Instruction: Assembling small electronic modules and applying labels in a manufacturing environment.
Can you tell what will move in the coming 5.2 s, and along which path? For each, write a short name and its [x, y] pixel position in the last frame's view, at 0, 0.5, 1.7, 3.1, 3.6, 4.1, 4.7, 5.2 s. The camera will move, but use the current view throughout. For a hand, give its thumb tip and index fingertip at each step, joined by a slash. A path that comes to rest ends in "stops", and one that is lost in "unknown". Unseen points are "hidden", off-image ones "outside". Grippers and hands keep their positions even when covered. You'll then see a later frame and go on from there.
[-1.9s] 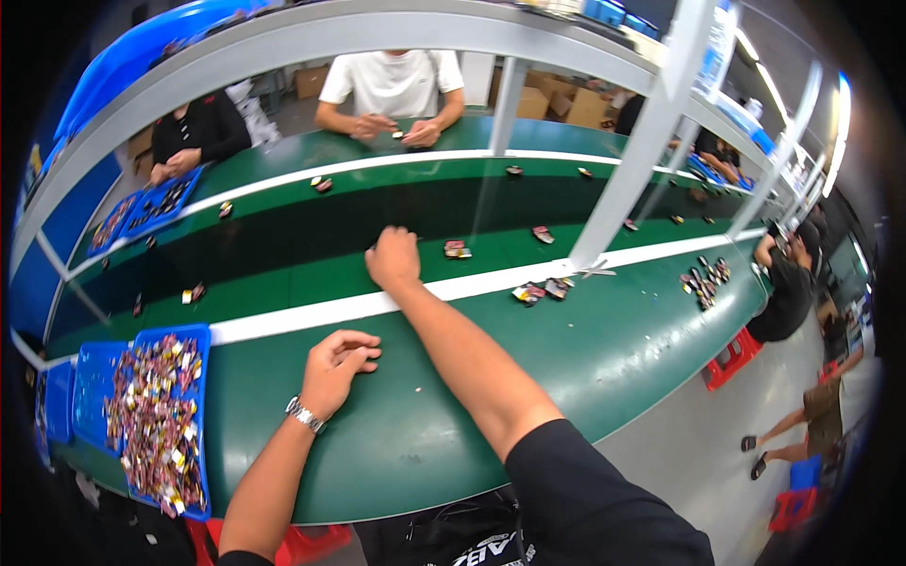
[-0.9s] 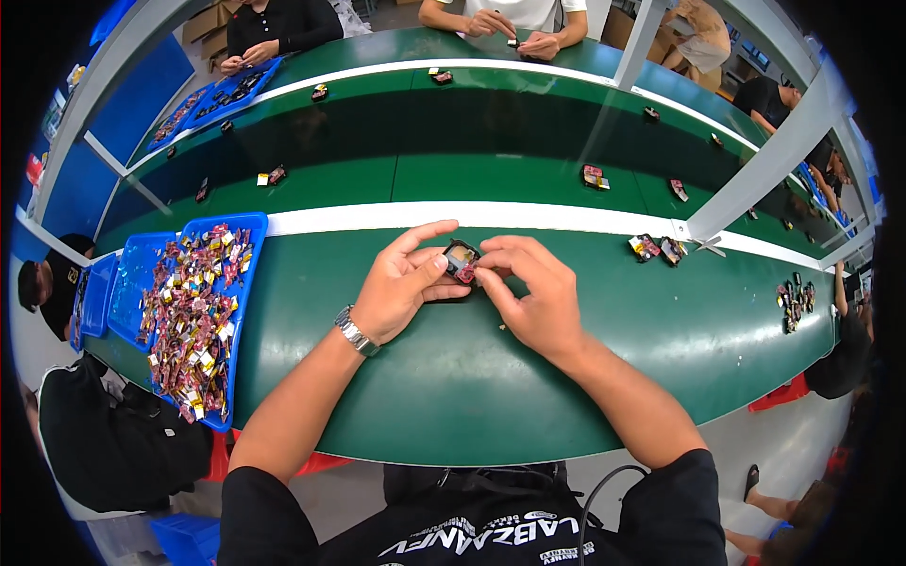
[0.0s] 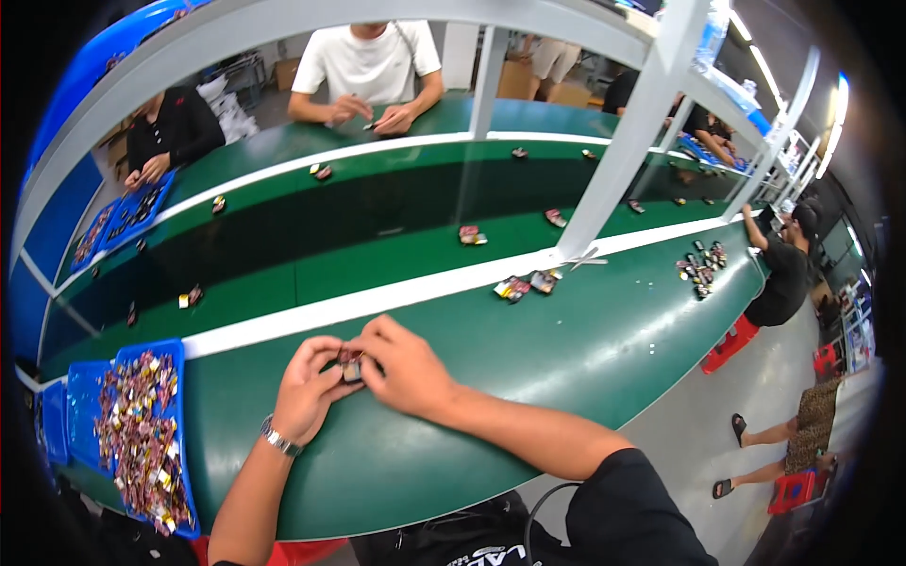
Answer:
right hand: [364, 361]/[354, 347] [364, 361]/[360, 350] [370, 370]/[369, 366] [362, 378]/[352, 365] [349, 381]/[338, 370] [356, 377]/[340, 368] [363, 362]/[357, 354] [357, 367]/[354, 354]

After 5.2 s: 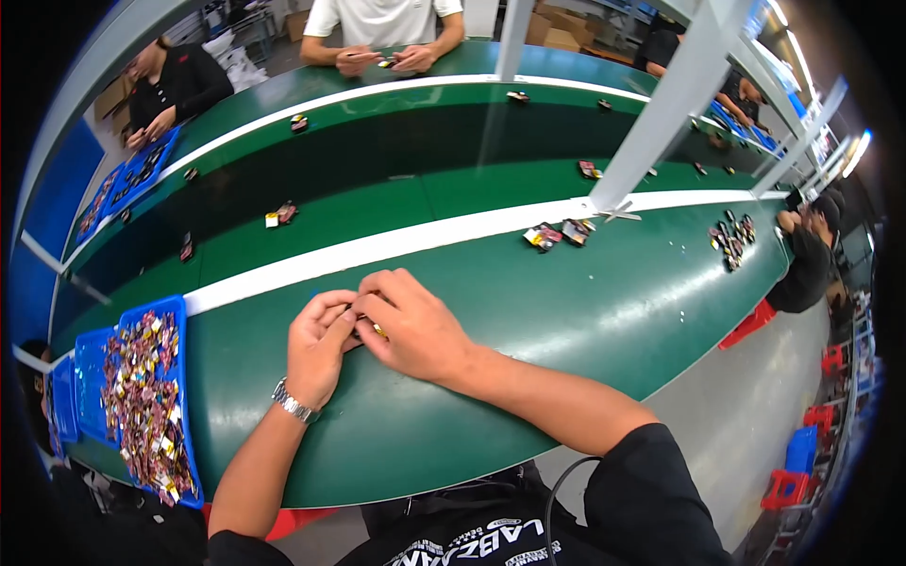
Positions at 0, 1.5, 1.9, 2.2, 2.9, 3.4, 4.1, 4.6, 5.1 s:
small black module with pink circuit board: [360, 317] [484, 164] stops
small black module with pink circuit board and yellow battery: [283, 215] [340, 188] [355, 184] [361, 303] [334, 298] [342, 305] stops
left hand: [352, 313]/[357, 298] [335, 273]/[342, 271] [333, 267]/[336, 262] [335, 262]/[361, 281] [328, 294]/[342, 279] [341, 307]/[347, 279] [340, 312]/[345, 288] [335, 309]/[343, 287] [339, 300]/[349, 284]
right hand: [368, 321]/[365, 307] [346, 196]/[354, 166] [356, 193]/[357, 165] [394, 308]/[374, 247] [364, 310]/[346, 294] [361, 310]/[358, 300] [357, 320]/[354, 313] [353, 321]/[352, 315] [359, 314]/[350, 301]

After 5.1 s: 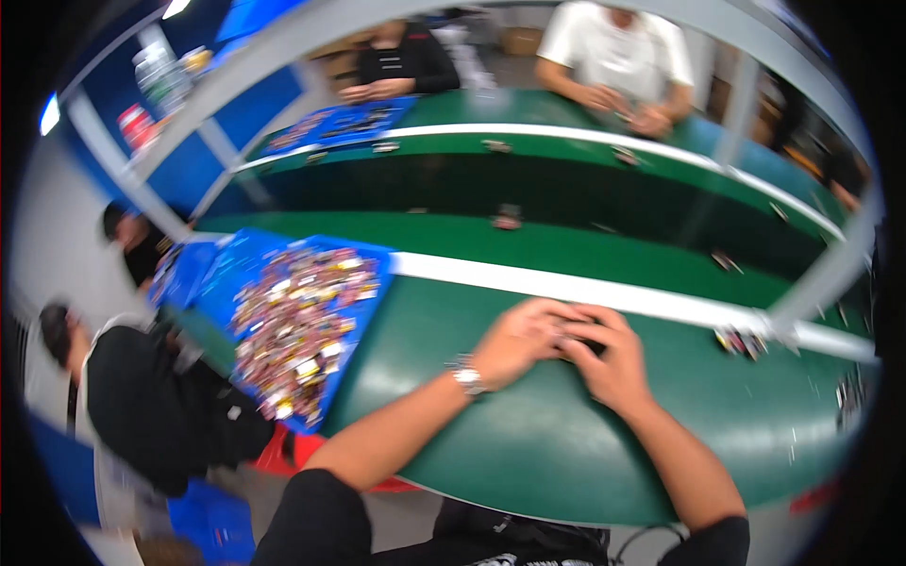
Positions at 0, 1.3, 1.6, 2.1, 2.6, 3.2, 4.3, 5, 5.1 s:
small black module with pink circuit board and yellow battery: [569, 337] [580, 332] [579, 333] [576, 333] [574, 340] [632, 265] [669, 257] stops
small black module with pink circuit board: [507, 218] [507, 218] [507, 218] [507, 218] [507, 218] [507, 218] [572, 341] stops
right hand: [570, 346]/[568, 331] [572, 348]/[569, 332] [577, 336]/[577, 324] [576, 336]/[578, 325] [575, 338]/[578, 325] [635, 251]/[639, 249] [583, 352]/[575, 317] [580, 347]/[580, 337] [579, 346]/[580, 338]

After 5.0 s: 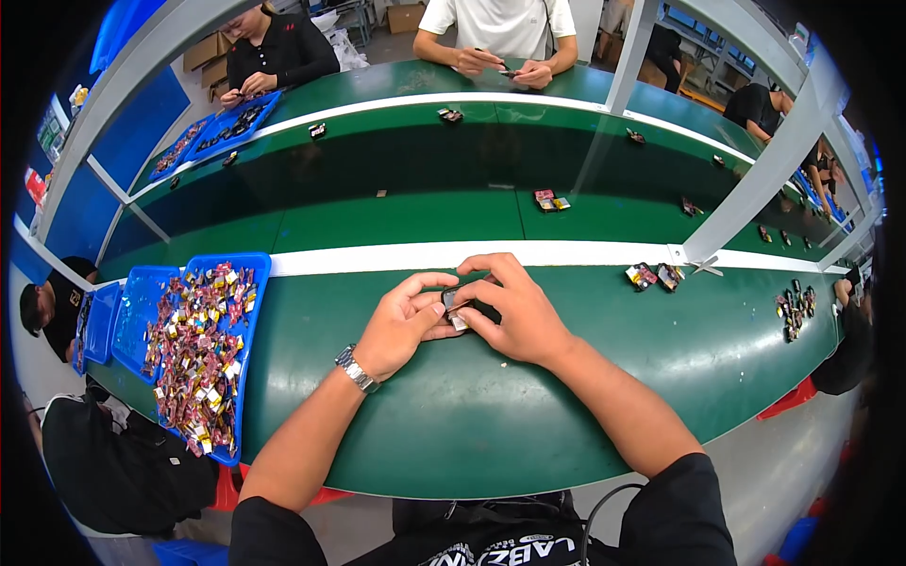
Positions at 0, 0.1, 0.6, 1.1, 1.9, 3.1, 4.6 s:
small black module with pink circuit board: [453, 307] [455, 307] [457, 313] [458, 313] [459, 306] [455, 304] [489, 186]
left hand: [445, 301]/[453, 281] [448, 304]/[455, 281] [446, 309]/[455, 286] [442, 308]/[453, 287] [437, 305]/[448, 289] [438, 298]/[451, 282] [441, 291]/[440, 265]
right hand: [467, 313]/[464, 302] [466, 312]/[465, 303] [464, 318]/[464, 310] [460, 318]/[457, 311] [457, 319]/[449, 308] [464, 308]/[460, 296] [487, 176]/[493, 176]

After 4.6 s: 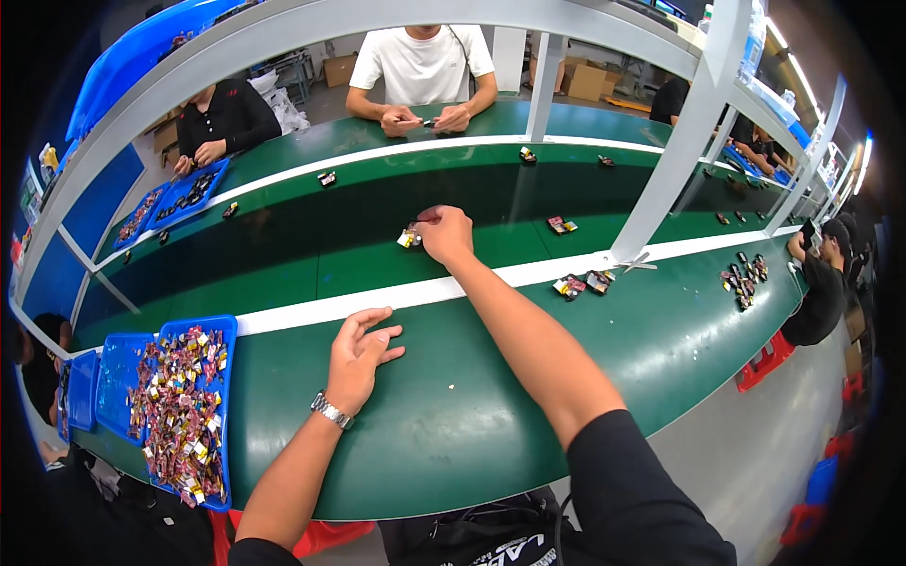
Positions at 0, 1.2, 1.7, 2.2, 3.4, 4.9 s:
small black module with pink circuit board: [413, 233] [446, 232] stops
small black module with pink circuit board and yellow battery: [569, 287] [395, 311] [385, 326] [382, 327] [370, 329] [379, 338]
right hand: [413, 224]/[419, 223] [389, 333]/[394, 294] [408, 331]/[394, 320] [406, 335]/[393, 309] [393, 352]/[391, 337] [390, 345]/[386, 338]

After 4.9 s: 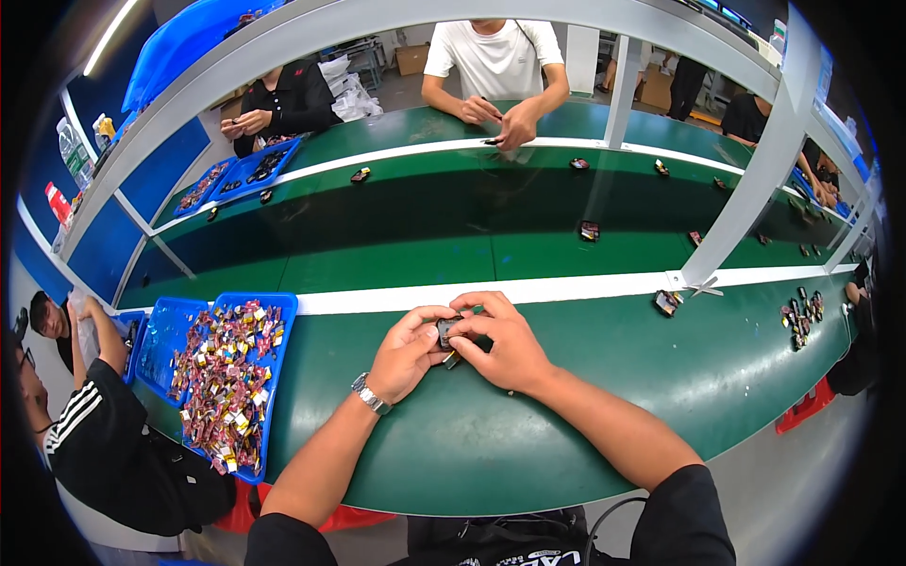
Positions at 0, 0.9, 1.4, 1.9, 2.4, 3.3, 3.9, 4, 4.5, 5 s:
left hand: [438, 330]/[449, 313] [430, 330]/[440, 320] [430, 336]/[440, 323] [426, 334]/[436, 322] [430, 331]/[440, 318] [432, 325]/[430, 321] [430, 327]/[431, 326] [428, 327]/[430, 326] [433, 325]/[439, 325] [444, 335]/[451, 316]

